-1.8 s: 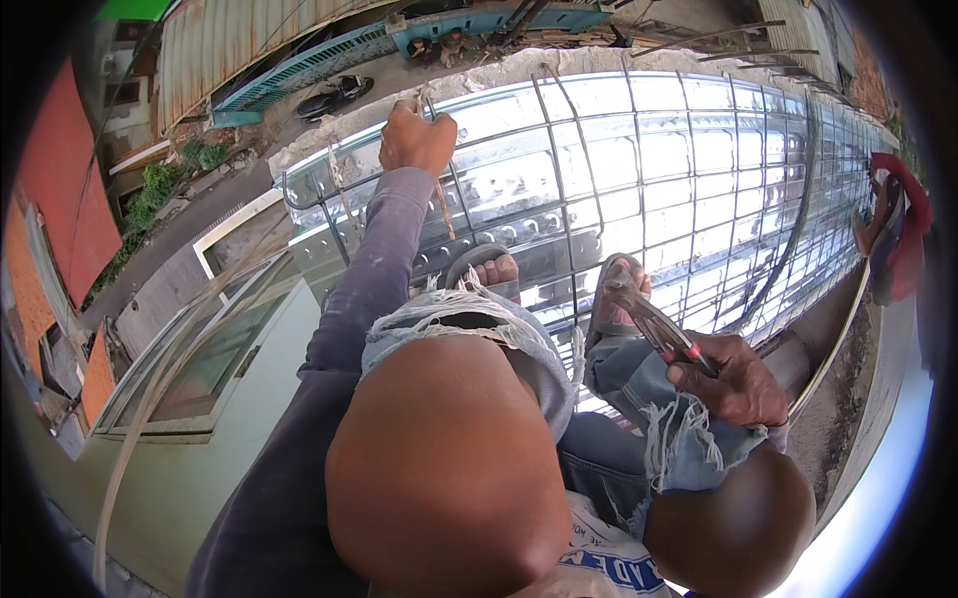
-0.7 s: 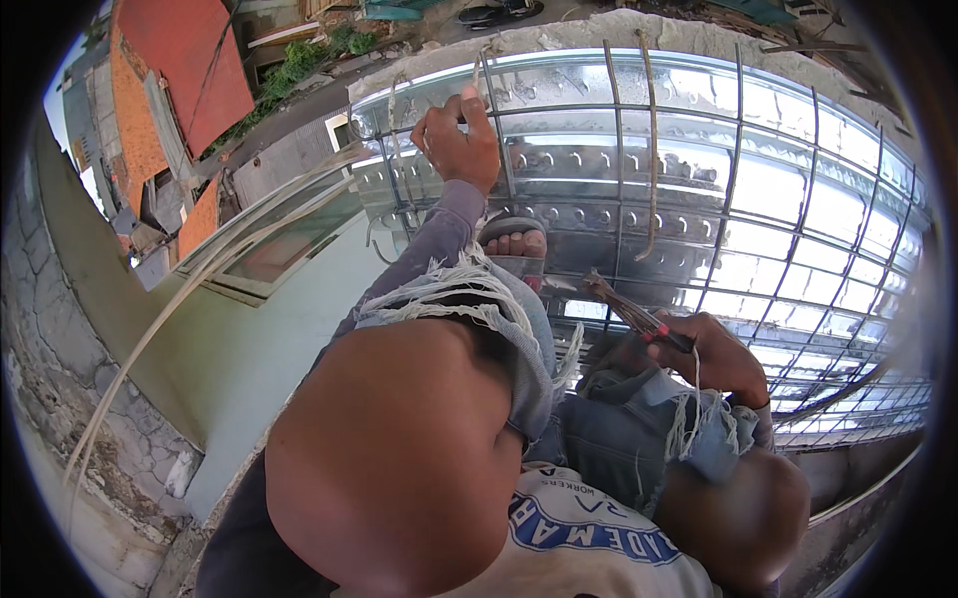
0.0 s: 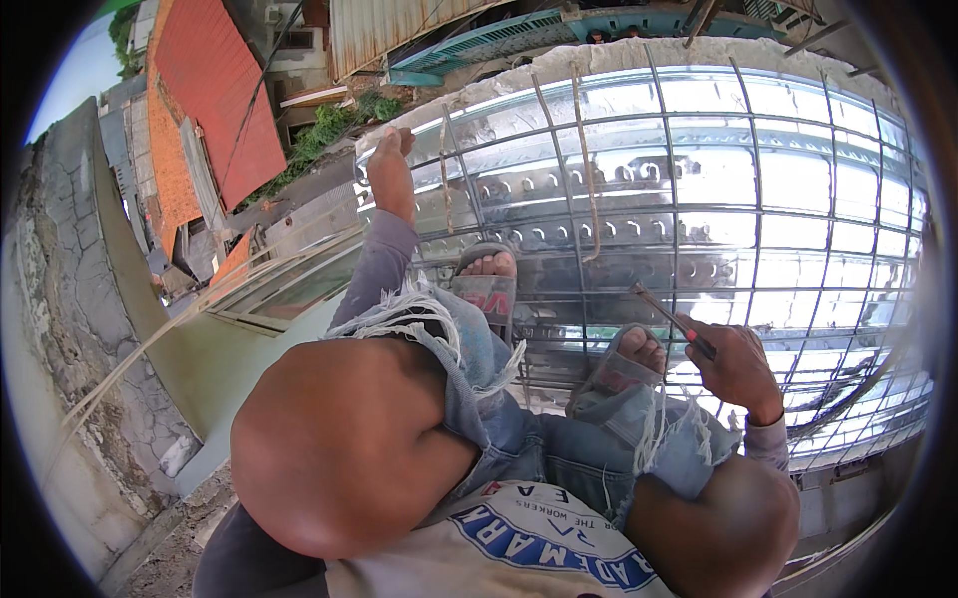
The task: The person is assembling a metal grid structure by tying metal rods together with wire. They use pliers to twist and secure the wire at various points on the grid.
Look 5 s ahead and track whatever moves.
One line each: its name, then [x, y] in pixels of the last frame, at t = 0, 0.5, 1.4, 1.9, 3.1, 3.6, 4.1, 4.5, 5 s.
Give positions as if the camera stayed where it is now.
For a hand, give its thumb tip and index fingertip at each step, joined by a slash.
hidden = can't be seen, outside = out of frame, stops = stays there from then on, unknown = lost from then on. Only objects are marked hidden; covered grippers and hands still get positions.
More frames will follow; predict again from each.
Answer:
red-handled metal pliers: [674, 318] [688, 331] [670, 334] stops
left hand: [394, 130]/[417, 133] [508, 367]/[509, 382] [399, 151]/[405, 143] [445, 215]/[445, 191] [794, 444]/[889, 328] outside unknown
right hand: [697, 354]/[685, 320] [697, 405]/[703, 351] [847, 431]/[843, 431] [775, 452]/[773, 456] unknown

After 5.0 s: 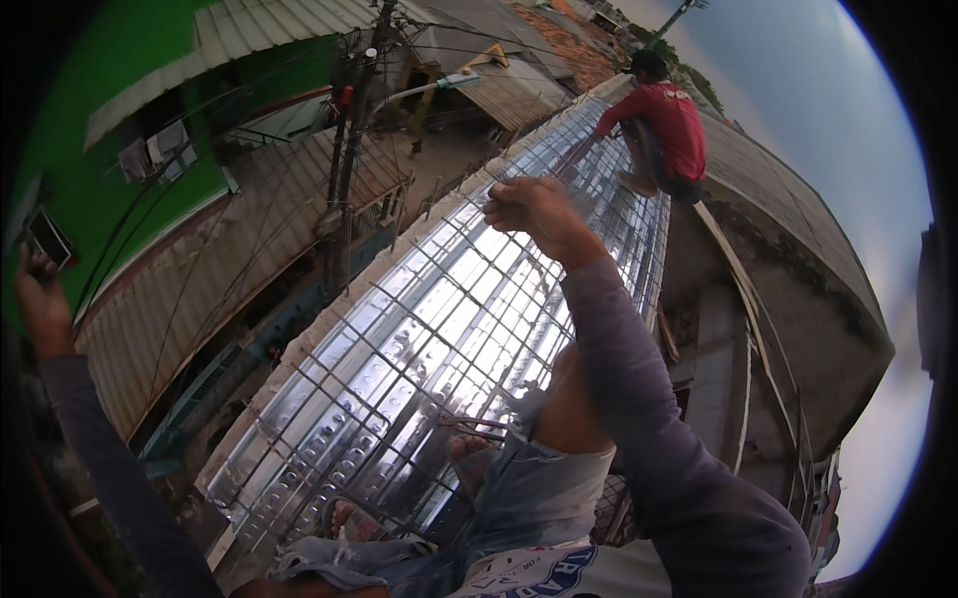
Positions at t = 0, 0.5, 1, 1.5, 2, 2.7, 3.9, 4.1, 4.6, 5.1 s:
thin strand of tie wire: [269, 202] [307, 200] [346, 242] [344, 246] [348, 218] [219, 260] [214, 239] [216, 241] [218, 272] [248, 214]
left hand: [31, 249]/[34, 237] [199, 209]/[215, 202] [335, 259]/[342, 264] [349, 269]/[353, 282] [323, 239]/[333, 260] [168, 165]/[176, 160] [143, 156]/[152, 153] [123, 172]/[132, 167] [123, 169]/[131, 161] [174, 149]/[186, 143]
right hand: [500, 185]/[491, 191] [406, 203]/[399, 204] [365, 218]/[354, 237] [356, 231]/[353, 244] [382, 196]/[376, 185] [283, 340]/[281, 349] [289, 351]/[285, 300] [295, 344]/[296, 291] [297, 356]/[317, 366] [309, 294]/[302, 311]

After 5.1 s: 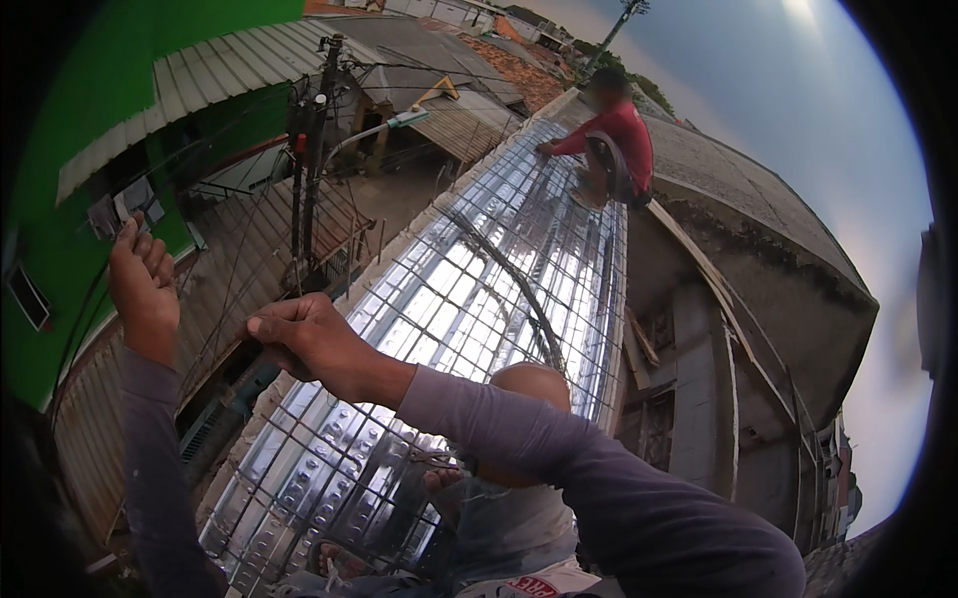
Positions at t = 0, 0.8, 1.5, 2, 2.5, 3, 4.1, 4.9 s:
thin strand of tie wire: [198, 277] [220, 298] [256, 283] [224, 293] [211, 306] [150, 336] [258, 487] [271, 494]
left hand: [130, 218]/[141, 211] [153, 209]/[169, 207] [225, 248]/[240, 255] [180, 222]/[192, 229] [166, 188]/[169, 208] [120, 269]/[140, 267] [230, 472]/[249, 473] [243, 477]/[259, 475]
right hand: [257, 347]/[254, 363] [302, 376]/[305, 379] [276, 303]/[271, 303] [257, 335]/[258, 343] [230, 331]/[219, 345] [162, 360]/[168, 385] [275, 489]/[280, 500] [289, 507]/[295, 516]

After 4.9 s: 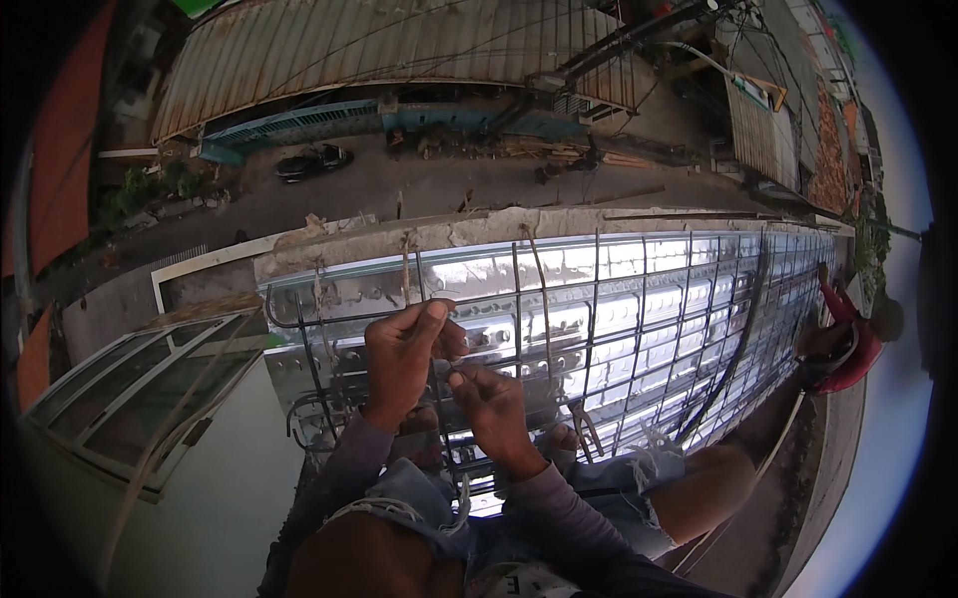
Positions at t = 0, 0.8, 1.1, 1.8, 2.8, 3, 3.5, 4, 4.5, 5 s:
thin strand of tie wire: [446, 344] [468, 327] [472, 346] [414, 318] [428, 354] [413, 362] [441, 338] [420, 347] [430, 358] [423, 357]
left hand: [438, 306]/[450, 307] [428, 306]/[445, 306] [414, 348]/[403, 341] [399, 331]/[384, 303] [384, 371]/[380, 357] [375, 379]/[372, 361] [442, 346]/[428, 321] [432, 351]/[412, 316] [421, 373]/[417, 359] [397, 355]/[397, 352]
right hand: [454, 375]/[445, 382] [499, 372]/[490, 359] [533, 365]/[521, 350] [455, 320]/[440, 312] [462, 342]/[462, 336] [454, 344]/[456, 340] [442, 350]/[445, 350] [419, 363]/[430, 355] [446, 354]/[440, 337] [454, 352]/[452, 348]

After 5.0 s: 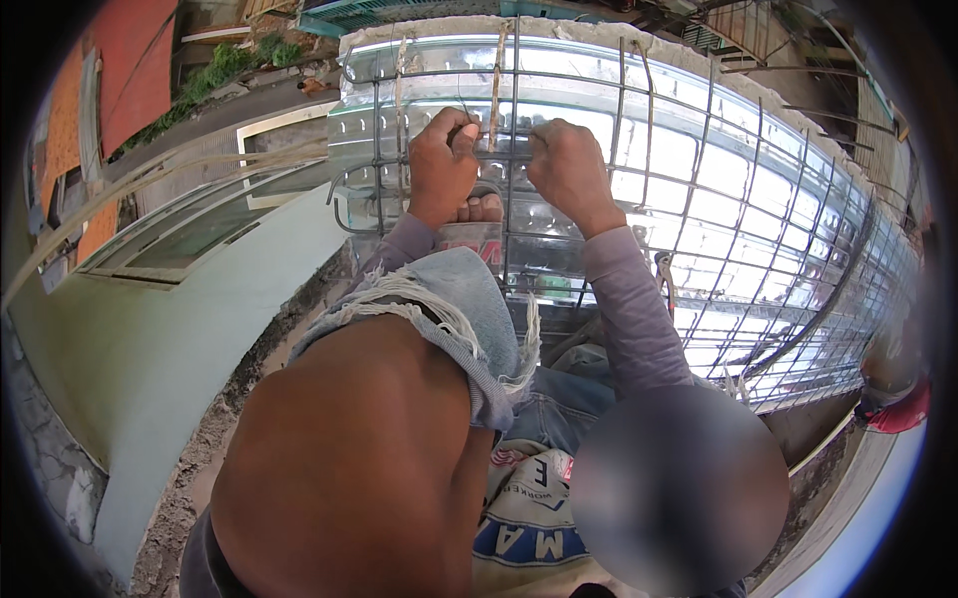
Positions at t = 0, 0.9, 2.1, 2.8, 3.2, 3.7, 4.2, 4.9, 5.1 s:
thin strand of tie wire: [503, 141] [500, 148] [504, 147] [506, 143] [495, 140] [505, 132] [507, 147] [490, 162] [487, 157]
left hand: [473, 129]/[474, 128] [493, 151]/[492, 136] [482, 129]/[481, 130] [494, 137]/[495, 126] [498, 151]/[497, 130] [500, 143]/[499, 128] [499, 141]/[505, 134] [490, 145]/[483, 135] [485, 144]/[480, 138]
right hand: [539, 143]/[538, 141] [515, 149]/[516, 149] [544, 146]/[542, 147] [521, 144]/[524, 148] [500, 142]/[496, 147] [513, 115]/[519, 135] [507, 153]/[501, 164] [487, 182]/[494, 183] [629, 251]/[639, 261]

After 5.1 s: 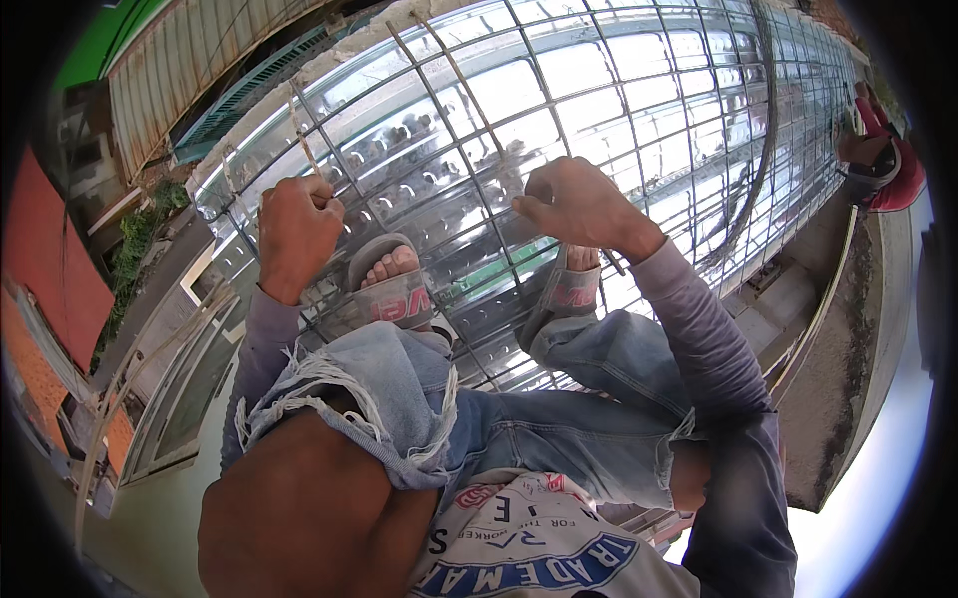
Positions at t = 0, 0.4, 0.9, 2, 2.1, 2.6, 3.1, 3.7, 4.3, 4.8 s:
red-handled metal pliers: [611, 259] [595, 225] [548, 228] [270, 190] [263, 193] [255, 200] [289, 205] [348, 209] [396, 241] [390, 222]
thin strand of tie wire: [343, 214] [347, 198] [342, 217] [325, 212] [323, 212] [324, 209] [321, 204] [324, 205] [370, 194] [360, 199]
left hand: [333, 205]/[328, 202] [333, 201]/[329, 196] [335, 208]/[339, 209] [337, 203]/[345, 205] [337, 203]/[345, 205] [337, 198]/[346, 200] [323, 191]/[336, 195] [360, 104]/[362, 78] [362, 101]/[368, 101] [358, 102]/[361, 104]
right hand: [524, 209]/[543, 210] [618, 267]/[620, 241] [573, 275]/[575, 284] [365, 131]/[302, 125] [349, 132]/[294, 127] [332, 139]/[289, 135] [361, 153]/[372, 145] [417, 245]/[446, 219] [423, 299]/[439, 303] [445, 261]/[456, 228]

